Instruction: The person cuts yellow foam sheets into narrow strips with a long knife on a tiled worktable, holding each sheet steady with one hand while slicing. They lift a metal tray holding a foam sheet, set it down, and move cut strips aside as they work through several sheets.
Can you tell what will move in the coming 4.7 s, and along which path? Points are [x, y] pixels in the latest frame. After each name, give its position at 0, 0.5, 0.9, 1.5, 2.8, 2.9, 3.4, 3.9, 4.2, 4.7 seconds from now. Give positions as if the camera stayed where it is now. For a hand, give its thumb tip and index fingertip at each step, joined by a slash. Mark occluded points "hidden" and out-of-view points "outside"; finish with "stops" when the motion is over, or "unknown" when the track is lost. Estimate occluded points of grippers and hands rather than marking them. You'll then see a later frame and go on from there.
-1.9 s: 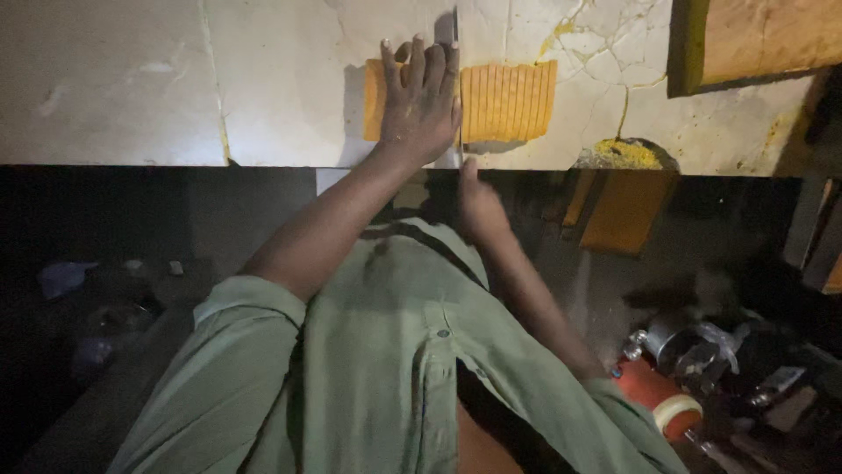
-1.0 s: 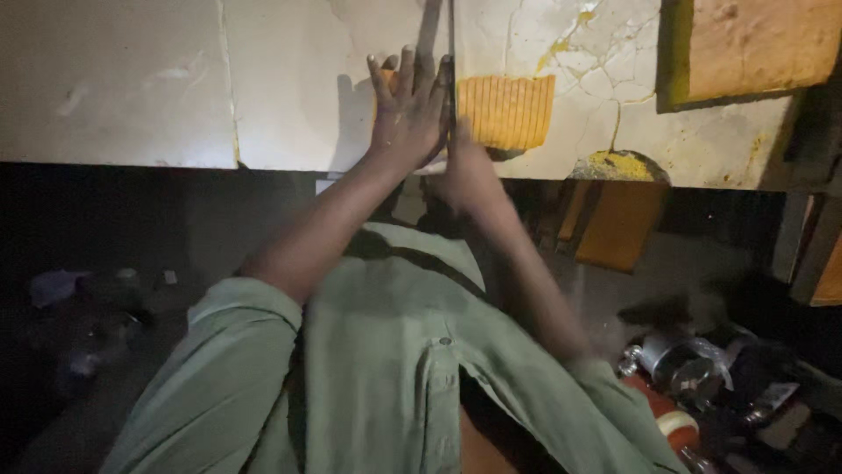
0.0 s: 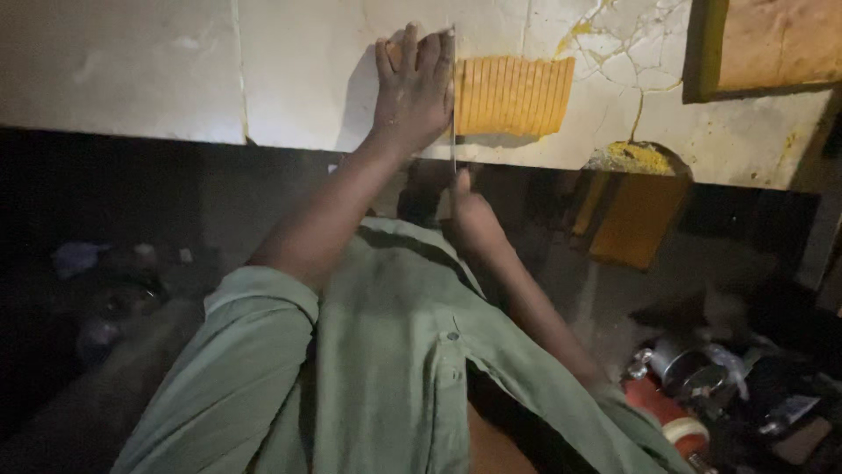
long knife: [454, 129] [461, 144] [453, 41] [452, 64] [438, 54] [432, 32] [434, 71] [429, 131] [420, 33] [423, 101]
orange-topped yellow foam block: [476, 95] [482, 100] [483, 96] [484, 99] [485, 98] [485, 98] stops
left hand: [450, 86]/[444, 33] [446, 94]/[447, 41] [440, 93]/[436, 35] [436, 93]/[430, 32] [422, 78]/[423, 19] [420, 81]/[421, 22] [418, 83]/[417, 28] [416, 89]/[412, 32] [409, 86]/[410, 28] [410, 87]/[403, 32]
right hand: [447, 217]/[471, 171] [444, 230]/[473, 170] [439, 154]/[462, 108] [436, 168]/[456, 136] [427, 160]/[447, 118] [424, 151]/[447, 108] [423, 169]/[439, 135] [422, 222]/[441, 179] [413, 139]/[432, 92] [422, 169]/[422, 176]

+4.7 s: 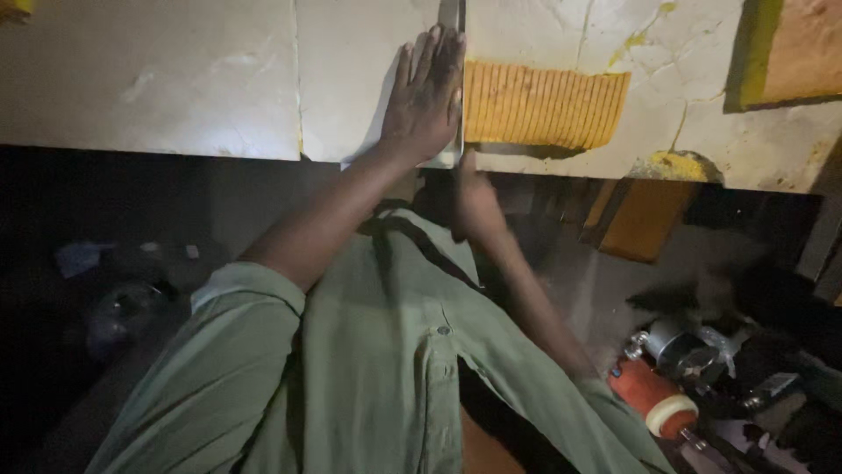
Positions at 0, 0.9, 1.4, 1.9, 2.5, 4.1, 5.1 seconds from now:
long knife: [463, 105] [461, 155] [478, 73] [609, 132] outside [614, 139] [814, 88]
orange-topped yellow foam block: [534, 105] [538, 110] [526, 101] [510, 92] [491, 92] hidden hidden
orange-topped yellow foam block: [796, 50] [796, 50] [796, 50] [796, 50] [796, 50] [796, 50] outside
thin yellow foam offcut: hidden hidden [436, 94] [407, 65] hidden hidden hidden
left hand: [459, 95]/[456, 39] [447, 97]/[450, 48] [430, 77]/[416, 40] [416, 66]/[399, 48] [435, 145]/[413, 84] [475, 144]/[450, 90] outside
right hand: [463, 175]/[459, 180] [434, 251]/[466, 198] [456, 180]/[481, 144] [557, 210]/[577, 195] [573, 105]/[583, 94] [595, 219]/[612, 198] [734, 144]/[749, 140]

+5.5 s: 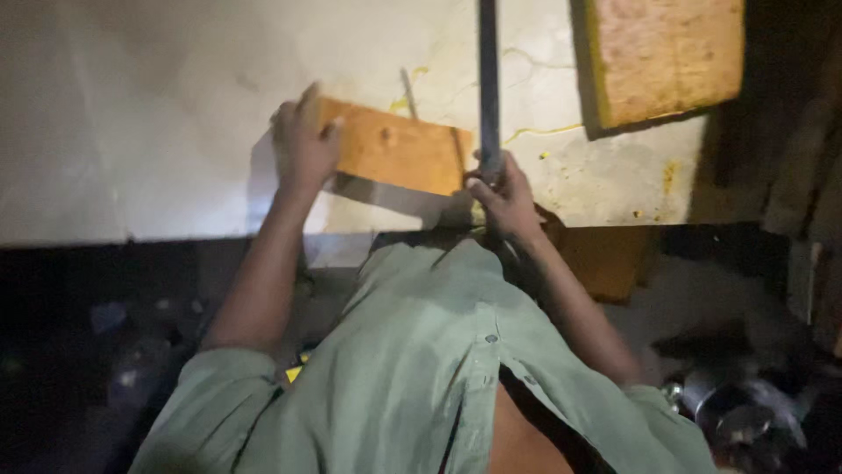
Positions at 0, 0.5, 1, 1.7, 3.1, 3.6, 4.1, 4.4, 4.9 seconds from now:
long knife: [488, 86] [450, 186] [393, 166] [398, 192] [395, 161] [402, 226] [379, 196] [391, 181] [392, 230]
orange-topped yellow foam block: [392, 149] [329, 186] [279, 200] [281, 198] [284, 192] stops
left hand: [345, 126]/[317, 82] [407, 211]/[407, 131] [378, 192]/[369, 138] [375, 190]/[363, 139] [373, 178]/[362, 130] [369, 184]/[355, 135] [364, 180]/[351, 133] stops
right hand: [475, 182]/[483, 160] [447, 262]/[457, 241] [394, 242]/[411, 216] [398, 268]/[408, 248] [402, 249]/[412, 213] [397, 294]/[419, 279] [383, 270]/[396, 244] [395, 250]/[407, 245] [388, 302]/[401, 268]

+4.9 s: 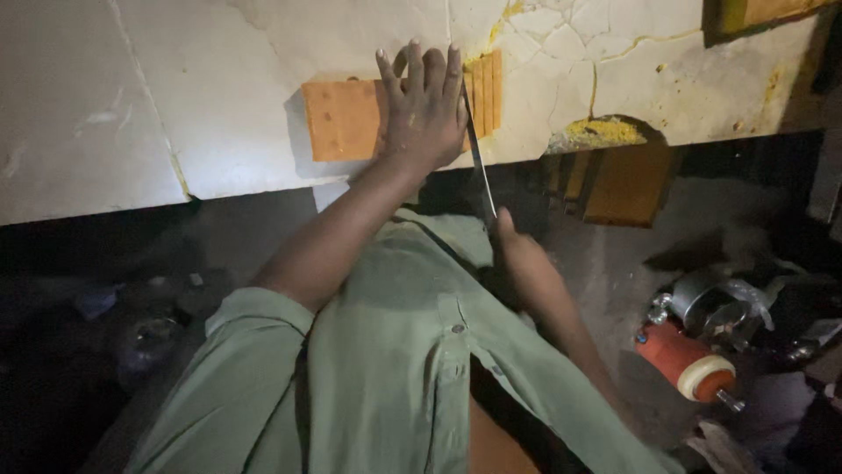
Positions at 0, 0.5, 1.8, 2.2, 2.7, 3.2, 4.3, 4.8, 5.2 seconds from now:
long knife: [479, 161] [464, 114] [451, 111] [449, 76] [447, 122] [461, 167] [416, 64] [423, 63] [435, 156]
left hand: [459, 106]/[448, 48] [452, 103]/[442, 45] [443, 101]/[430, 48] [440, 99]/[423, 42] [436, 108]/[419, 51] [432, 109]/[416, 53] [417, 96]/[400, 41] [411, 93]/[393, 41] [409, 104]/[391, 51]
right hand: [482, 238]/[490, 201] [465, 213]/[482, 157] [445, 220]/[473, 154] [449, 177]/[464, 132] [462, 205]/[470, 176] [463, 242]/[475, 199] [423, 179]/[440, 131] [428, 163]/[442, 117] [434, 242]/[451, 193]

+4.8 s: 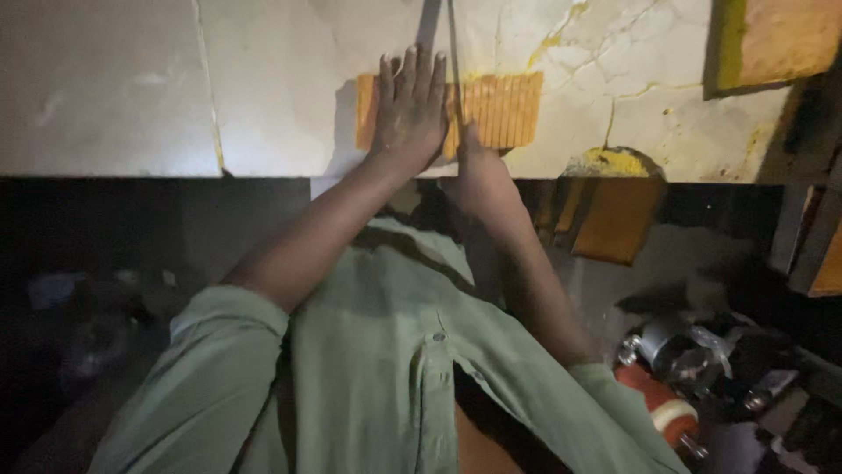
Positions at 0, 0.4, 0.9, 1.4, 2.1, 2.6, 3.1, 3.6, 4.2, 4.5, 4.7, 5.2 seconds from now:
long knife: [457, 79] [457, 166] [450, 135] [437, 57] [431, 64] [433, 82] [432, 154] [416, 82] [410, 56] [426, 163] [417, 93] [411, 148]
left hand: [446, 104]/[438, 53] [442, 113]/[435, 62] [436, 107]/[429, 57] [428, 103]/[424, 48] [427, 105]/[417, 51] [423, 98]/[415, 44] [415, 98]/[406, 46] [412, 102]/[405, 46] [400, 100]/[395, 47] [404, 106]/[395, 56] [402, 102]/[396, 48] [398, 108]/[389, 51]
right hand: [448, 173]/[467, 131] [447, 248]/[468, 203] [449, 212]/[462, 175] [432, 172]/[454, 126] [428, 174]/[452, 119] [426, 184]/[450, 131] [430, 241]/[448, 194] [412, 195]/[434, 135] [414, 170]/[431, 128] [430, 240]/[443, 226] [414, 194]/[433, 149] [411, 226]/[424, 193]

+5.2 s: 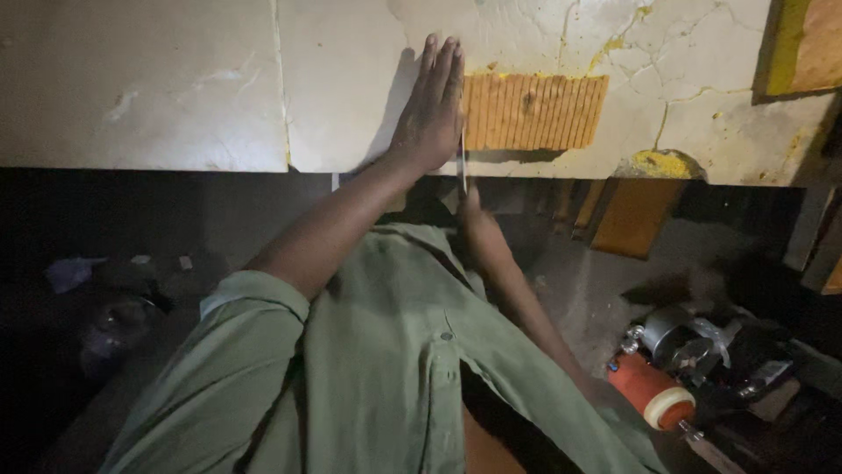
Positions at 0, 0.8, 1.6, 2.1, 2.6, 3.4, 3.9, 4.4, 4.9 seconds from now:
long knife: [463, 145] [458, 98] [451, 58] [445, 153] [572, 39] outside outside [536, 139] [693, 189]
orange-topped yellow foam block: [517, 112] [514, 109] [512, 107] [512, 111] [504, 105] outside outside hidden hidden
left hand: [457, 104]/[458, 49] [448, 99]/[448, 46] [439, 103]/[440, 43] [435, 106]/[430, 56] [388, 121]/[379, 76] [175, 25]/outside outside [462, 176]/[462, 121] [634, 174]/[669, 142]
right hand: [461, 222]/[475, 189] [450, 191]/[466, 156] [437, 162]/[459, 122] [425, 248]/[444, 197] [553, 156]/[566, 134] [355, 0]/outside outside [532, 221]/[540, 203] [622, 247]/[638, 229]

